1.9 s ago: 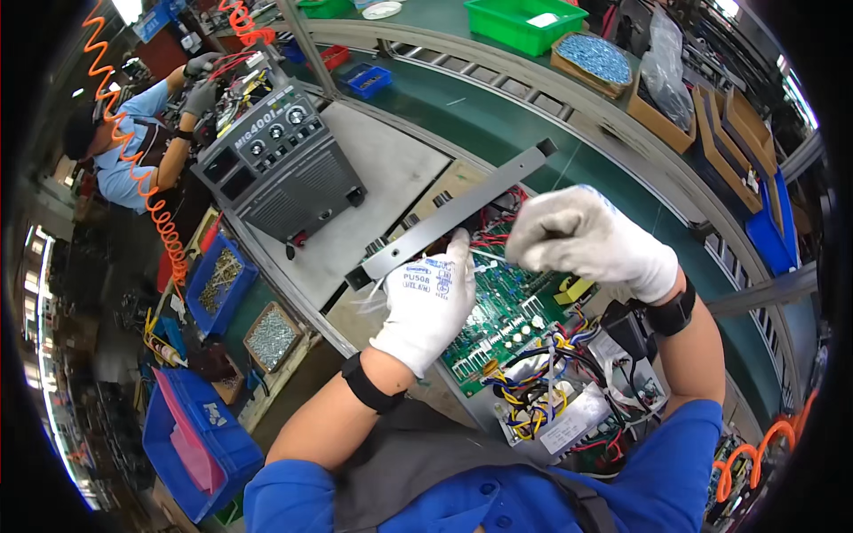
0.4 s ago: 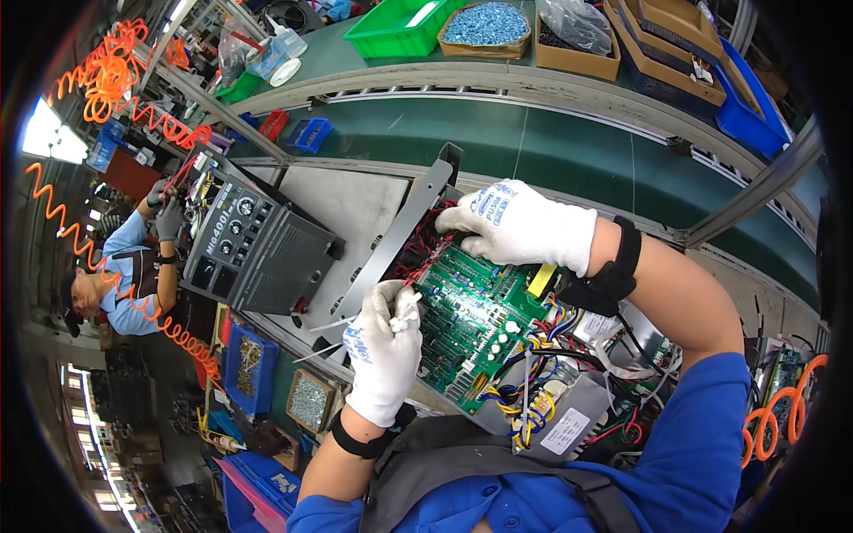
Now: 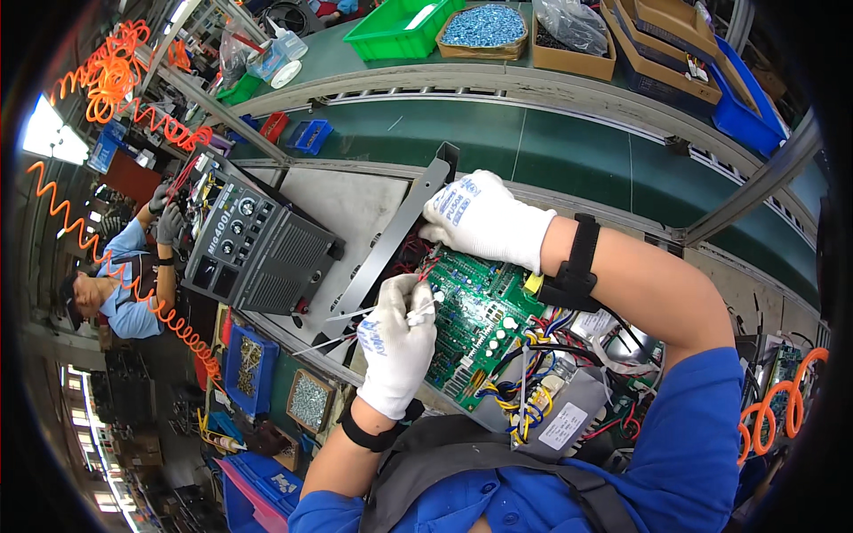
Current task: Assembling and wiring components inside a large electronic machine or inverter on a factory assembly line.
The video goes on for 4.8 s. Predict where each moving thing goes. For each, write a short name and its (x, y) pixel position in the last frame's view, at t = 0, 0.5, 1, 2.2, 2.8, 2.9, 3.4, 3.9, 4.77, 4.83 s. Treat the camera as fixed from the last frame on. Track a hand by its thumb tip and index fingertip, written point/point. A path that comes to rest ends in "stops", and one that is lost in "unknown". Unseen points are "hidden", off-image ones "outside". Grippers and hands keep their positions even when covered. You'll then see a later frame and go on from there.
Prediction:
red and black wire bundle: (418, 257) (425, 243) (424, 248) (416, 253) (438, 234) (440, 235) (443, 231) (408, 260) (422, 252) (422, 246)
white cable tie: (349, 314) (338, 303) (377, 308) (390, 276) (442, 239) (443, 234) (419, 243) (389, 255) stops
white cable tie: hidden hidden hidden hidden hidden hidden hidden (451, 340) (460, 290) (457, 284)
left hand: (420, 286)/(413, 284) (408, 272)/(409, 273) (447, 302)/(443, 296) (440, 281)/(429, 273) (432, 259)/(426, 238) (432, 254)/(427, 230) (442, 252)/(436, 234) (466, 342)/(470, 348) (461, 281)/(469, 281) (462, 272)/(469, 269)
right hand: (430, 237)/(444, 223) (463, 227)/(454, 220) (453, 226)/(447, 214) (454, 252)/(435, 238) (456, 223)/(442, 214) (454, 226)/(443, 217) (451, 239)/(449, 221) (480, 350)/(463, 326) (468, 235)/(447, 222) (467, 231)/(448, 221)

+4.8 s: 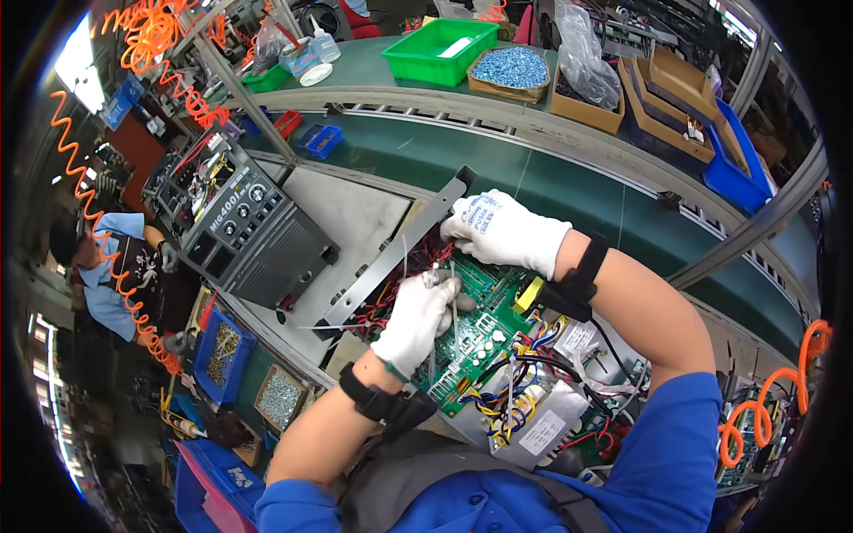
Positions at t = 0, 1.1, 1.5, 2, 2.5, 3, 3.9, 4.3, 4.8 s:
red and black wire bundle: (426, 256) (447, 235) (439, 250) stops
white cable tie: (453, 296) (461, 267) (467, 264) (463, 259) (460, 267) (462, 236) hidden hidden hidden
left hand: (459, 285)/(466, 284) (453, 262)/(456, 259) (461, 269)/(460, 253) (462, 275)/(455, 280) (460, 276)/(455, 270) (456, 254)/(447, 255) (152, 305)/(223, 211) (351, 327)/(369, 287) (321, 290)/(337, 254)
right hand: (468, 250)/(452, 238) (485, 261)/(477, 260) (474, 255)/(470, 255) (474, 253)/(471, 253) (470, 266)/(464, 261) (468, 218)/(465, 228) (327, 351)/(318, 334) outside outside

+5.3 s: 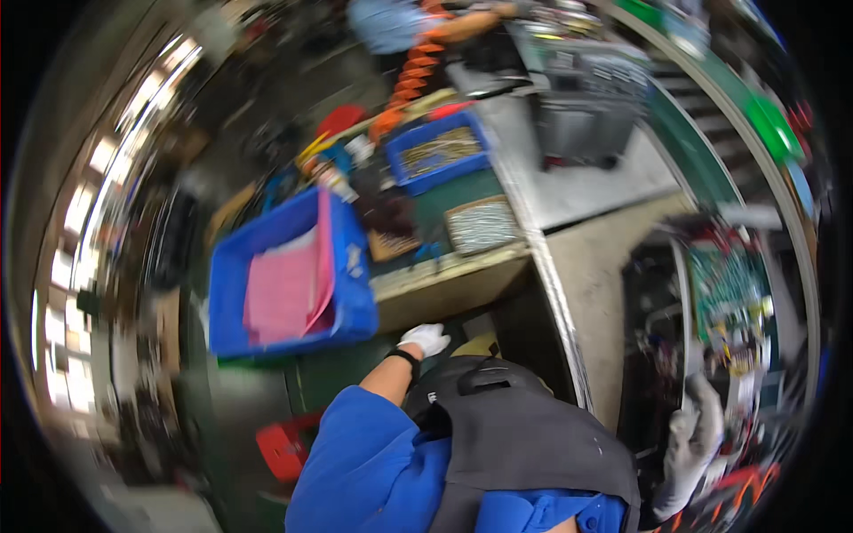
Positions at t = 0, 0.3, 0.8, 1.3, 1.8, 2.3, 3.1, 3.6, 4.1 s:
left hand: (446, 338)/(437, 334) (368, 410)/(368, 415) (325, 457)/(332, 459) (280, 457)/(288, 460) (253, 442)/(257, 444) (201, 412)/(205, 415) (169, 327)/(171, 329) (179, 292)/(179, 293) (192, 225)/(194, 227)
right hand: (680, 421)/(700, 386) (534, 332)/(527, 312) (182, 338)/(171, 336) (151, 329)/(148, 325) (197, 332)/(200, 327) (223, 333)/(224, 332) (215, 309)/(218, 310) (195, 265)/(199, 265) (222, 242)/(225, 247)

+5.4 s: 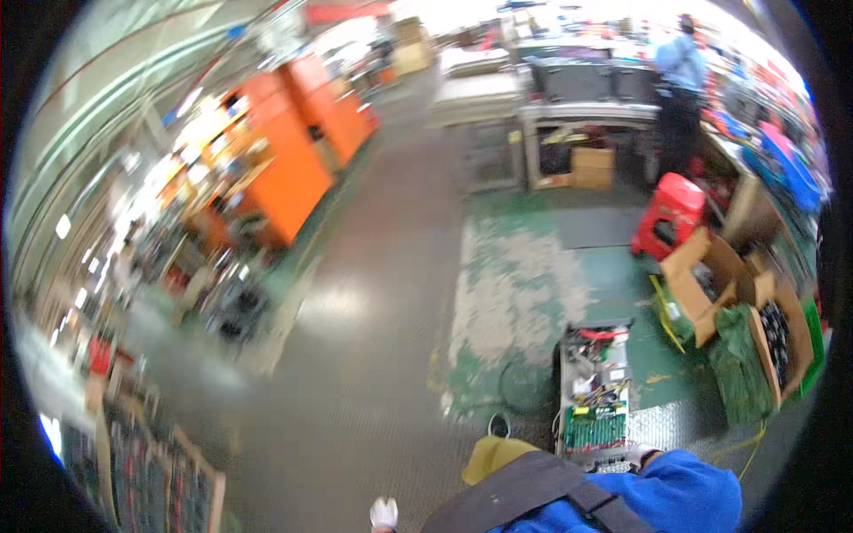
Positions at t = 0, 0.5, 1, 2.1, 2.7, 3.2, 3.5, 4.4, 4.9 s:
open gray welding machine chassis: (570, 80) (570, 80) (570, 80) (570, 80) (599, 52) (596, 49) (599, 50) (595, 58) (591, 55)
left hand: (397, 502)/(391, 501) (438, 359)/(438, 368) (493, 231)/(489, 239) (586, 71)/(577, 60) (583, 72)/(580, 74) (582, 70)/(581, 72) (585, 71)/(584, 72) (559, 62)/(559, 66) (556, 64)/(558, 68)
right hand: (620, 459)/(622, 456) (535, 295)/(538, 298) (628, 283)/(633, 296) (634, 127)/(637, 126) (589, 66)/(592, 69) (591, 66)/(594, 69) (592, 67)/(596, 71) (574, 72)/(582, 76) (574, 70)/(582, 75)

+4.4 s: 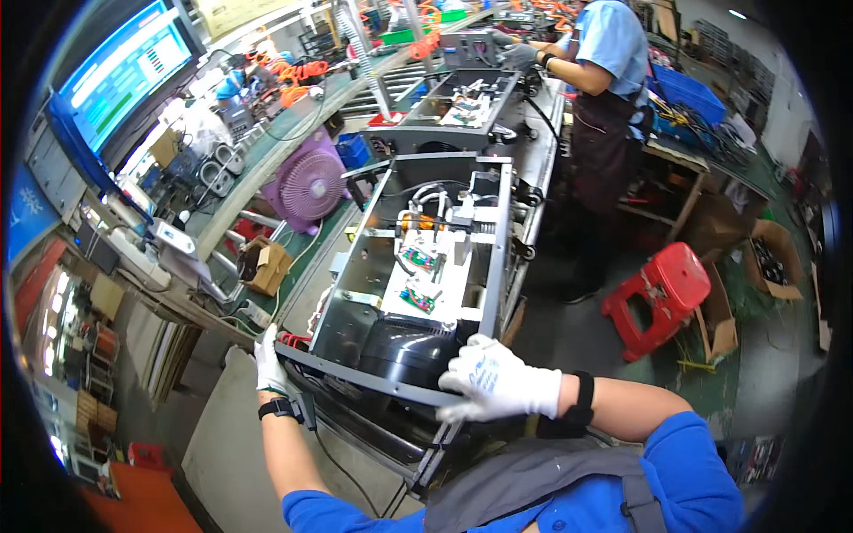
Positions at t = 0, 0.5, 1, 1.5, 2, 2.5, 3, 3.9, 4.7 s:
open gray welding machine chassis: (420, 273) (416, 275) (416, 276) (413, 286) (428, 279) (430, 299) (421, 318) (467, 342) (476, 377)
left hand: (269, 326)/(277, 330) (266, 333)/(274, 332) (268, 333)/(277, 333) (268, 332)/(276, 334) (275, 338)/(289, 335) (305, 386)/(296, 362) (329, 423)/(335, 409) (416, 409)/(435, 395) (244, 336)/(248, 332)
right hand: (446, 419)/(458, 387) (441, 414)/(470, 399) (447, 406)/(470, 397) (448, 405)/(475, 398) (331, 352)/(350, 362) (332, 360)/(347, 379) (399, 401)/(409, 404) (434, 468)/(447, 476) (419, 479)/(433, 481)

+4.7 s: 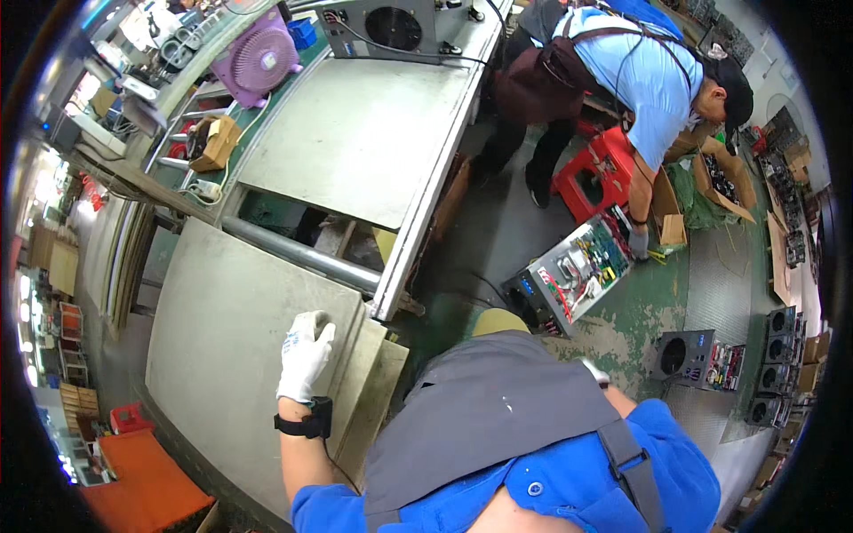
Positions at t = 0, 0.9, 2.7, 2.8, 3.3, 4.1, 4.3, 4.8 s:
open gray welding machine chassis: (389, 27) (389, 27) (389, 27) (389, 27) (389, 27) (410, 8) (403, 6) (405, 20)
flat gray pallet board: (360, 140) (353, 137) (262, 336) (213, 285) stops
left hand: (332, 330)/(324, 317) (412, 238)/(388, 244) (290, 473)/(298, 485) (274, 451)/(265, 466) (286, 405)/(262, 415) (345, 254)/(321, 255) (350, 254)/(330, 257) (356, 112)/(344, 106)
right hand: (563, 373)/(565, 369) (430, 113)/(441, 100) (374, 222)/(376, 215) (371, 253)/(361, 233) (563, 248)/(567, 253) (414, 22)/(424, 9) (407, 21)/(418, 14) (388, 42)/(397, 37)

